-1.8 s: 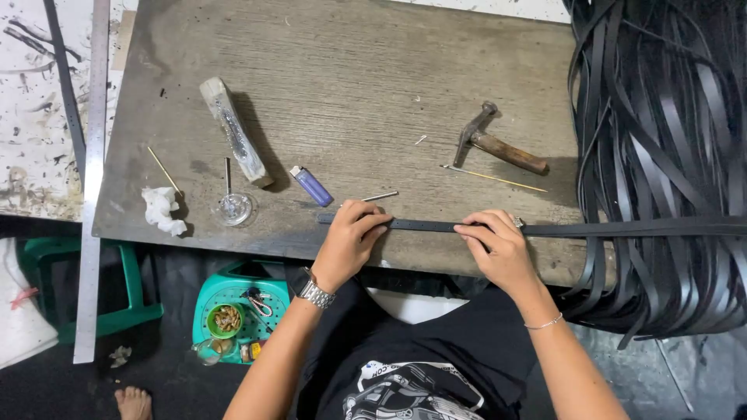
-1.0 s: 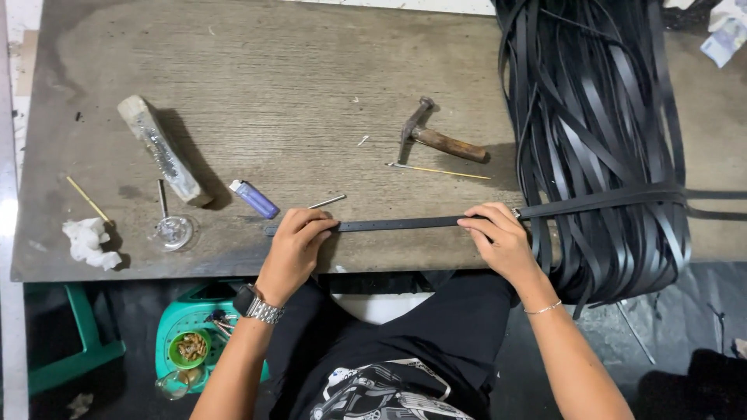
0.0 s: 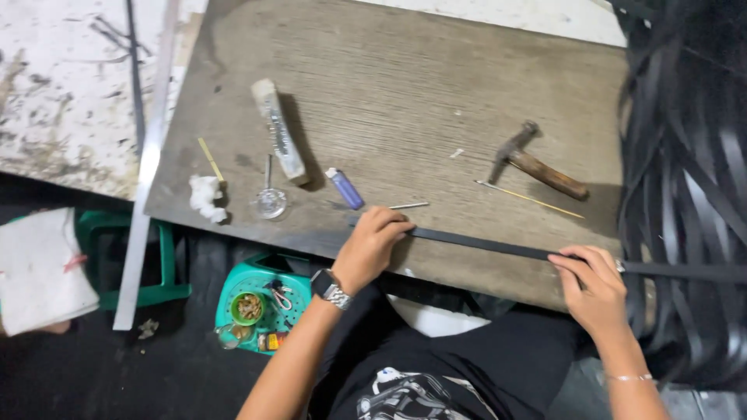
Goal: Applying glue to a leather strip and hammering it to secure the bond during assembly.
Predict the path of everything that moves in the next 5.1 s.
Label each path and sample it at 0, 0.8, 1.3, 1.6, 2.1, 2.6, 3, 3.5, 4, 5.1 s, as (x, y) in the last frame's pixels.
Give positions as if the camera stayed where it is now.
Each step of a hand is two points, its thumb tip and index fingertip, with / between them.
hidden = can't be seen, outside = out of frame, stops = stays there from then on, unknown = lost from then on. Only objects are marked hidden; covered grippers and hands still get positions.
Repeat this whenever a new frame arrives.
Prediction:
black leather strip with punched holes: (479, 243) (482, 242) (490, 245) (489, 243) (485, 244) (480, 242) (475, 241) (506, 247) (496, 244) (508, 244)
thin wooden stick with glue-coated tip: (530, 198) (530, 198) (530, 198) (530, 198) (530, 198) (528, 197) (523, 202) (471, 196) (468, 199) (481, 208)
right hand: (564, 258)/(552, 261) (568, 257)/(553, 258) (580, 263)/(572, 265) (582, 262)/(576, 262) (580, 263)/(571, 263) (552, 219)/(556, 210) (543, 213)/(543, 210) (444, 215)/(443, 213) (436, 215)/(436, 215) (448, 219)/(447, 220)

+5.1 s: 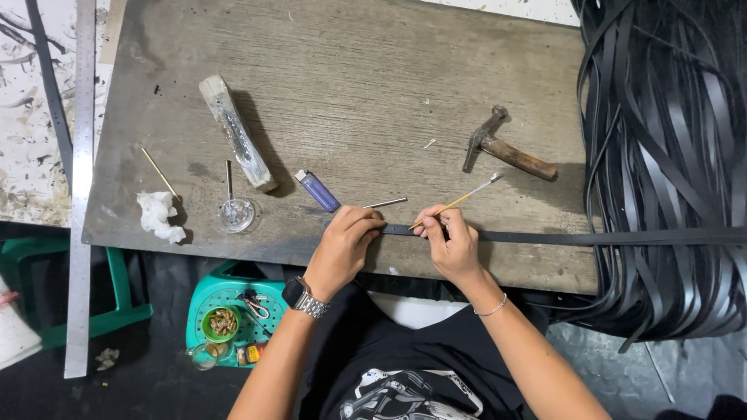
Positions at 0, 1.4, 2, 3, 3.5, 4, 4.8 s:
black leather strip with punched holes: (488, 236) (500, 236) (507, 236) (445, 233) (441, 232) (452, 232) (453, 232)
thin wooden stick with glue-coated tip: (458, 201) (472, 203) (481, 214) (500, 211) (494, 211) (518, 216) (517, 216)
right hand: (427, 215)/(425, 216) (443, 213)/(439, 219) (451, 221)/(449, 223) (470, 220)/(468, 222) (468, 220)/(464, 222) (488, 221)/(484, 223) (488, 223)/(485, 225)

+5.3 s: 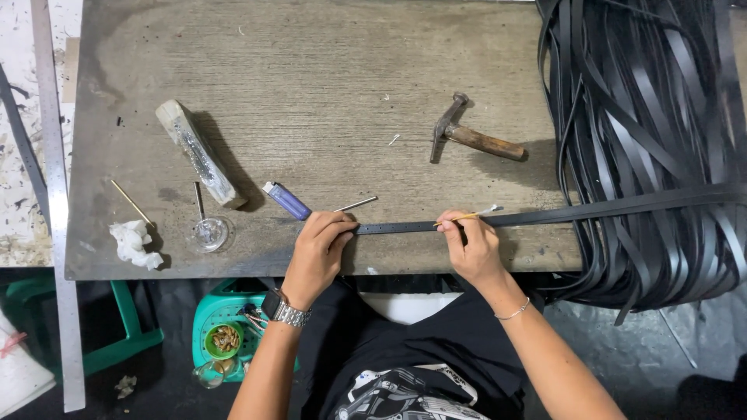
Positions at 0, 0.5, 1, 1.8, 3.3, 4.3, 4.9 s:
thin wooden stick with glue-coated tip: (469, 216) (501, 198) (485, 213) (513, 198) (569, 202) (490, 221) (579, 212)
right hand: (443, 217)/(444, 218) (471, 208)/(469, 209) (460, 216)/(459, 216) (481, 209)/(480, 210) (546, 210)/(527, 213) (497, 227)/(495, 223) (554, 206)/(511, 215)

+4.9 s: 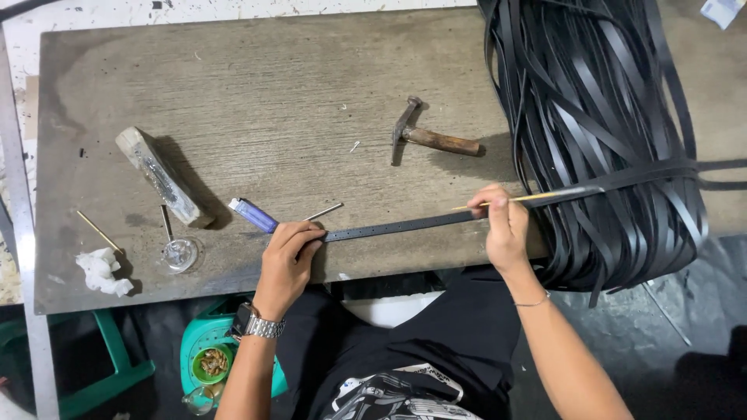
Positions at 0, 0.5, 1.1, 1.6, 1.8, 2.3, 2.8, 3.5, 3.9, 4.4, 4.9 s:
black leather strip with punched holes: (403, 225) (404, 225) (406, 223) (407, 222) (410, 223) (412, 221) (413, 218) (376, 219) stops
plain black leather strip: hidden hidden hidden hidden hidden hidden (410, 228) (398, 225) (376, 227) (380, 237) (390, 220)
thin wooden stick with glue-coated tip: (528, 198) (500, 196) (491, 202) (518, 187) (518, 186) (495, 204) (538, 210) (516, 182) (410, 181) stops
left hand: (318, 239)/(322, 233) (318, 238)/(323, 231) (319, 238)/(323, 231) (320, 238)/(324, 229) (321, 239)/(325, 230) (321, 238)/(326, 229) (318, 233)/(322, 225) (304, 242)/(305, 234) (297, 253)/(303, 236) (301, 255)/(301, 243) (343, 268)/(344, 260)
right hand: (503, 195)/(468, 208) (468, 198)/(453, 217) (459, 204)/(449, 219) (484, 189)/(468, 210) (480, 191)/(467, 212) (465, 204)/(460, 219) (509, 195)/(485, 205) (495, 197)/(479, 220) (424, 192)/(432, 190) (430, 240)/(430, 243) (448, 183)/(440, 193)

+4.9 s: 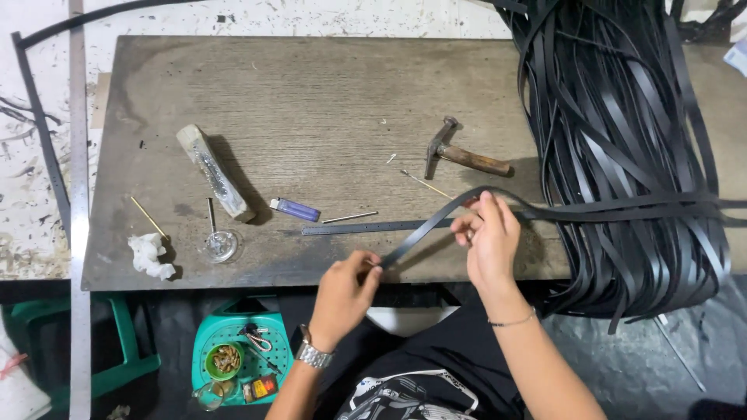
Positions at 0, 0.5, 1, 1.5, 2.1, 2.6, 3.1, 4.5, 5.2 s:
black leather strip with punched holes: (414, 225) (414, 225) (414, 225) (389, 219) (387, 216) (377, 221) stops
plain black leather strip: (426, 228) (419, 209) (400, 208) (403, 209) (402, 211) (400, 215) (401, 260) (400, 211) (398, 210)
slim metal hole punch: (350, 217) (350, 217) (350, 217) (350, 217) (350, 217) (350, 217) (351, 213) (363, 223) (388, 229)
left hand: (379, 270)/(379, 262) (396, 272)/(394, 254) (395, 256)/(390, 253) (366, 231)/(364, 220) (365, 225)/(363, 217) (399, 254)/(400, 248) (394, 256)/(394, 249) (366, 231)/(365, 225) (387, 230)/(392, 221)
right hand: (484, 197)/(476, 205) (432, 160)/(416, 151) (410, 228)/(406, 200) (396, 257)/(401, 216) (401, 271)/(401, 231) (399, 264)/(399, 224) (369, 213)/(370, 206) (400, 245)/(397, 221) (400, 264)/(402, 221)

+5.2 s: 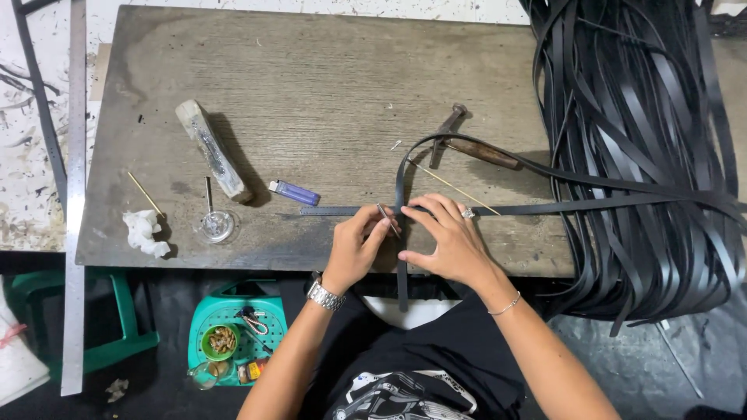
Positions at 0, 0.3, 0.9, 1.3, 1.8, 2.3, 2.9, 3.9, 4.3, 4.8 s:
hammer with wooden handle: (467, 146) (467, 146) (467, 146) (467, 146) (467, 146) (467, 146) (477, 150) (469, 248) (482, 221) (496, 179)
slim metal hole punch: (389, 219) (391, 221) (395, 223) (397, 223) (403, 230) (407, 236) stops
left hand: (387, 220)/(393, 212) (389, 222)/(395, 214) (392, 223)/(396, 214) (396, 226)/(398, 217) (403, 235)/(407, 226) (404, 239)/(410, 235) (403, 239)/(410, 236) (395, 238)/(409, 239) (399, 239)/(412, 238) (403, 238)/(413, 236)
right hand: (398, 255)/(403, 211) (398, 256)/(403, 212) (399, 256)/(404, 212) (399, 256)/(404, 212) (398, 256)/(404, 214) (476, 167)/(485, 150) (474, 155)/(484, 154) (463, 274)/(469, 256) (477, 234)/(485, 222) (416, 241)/(411, 204)

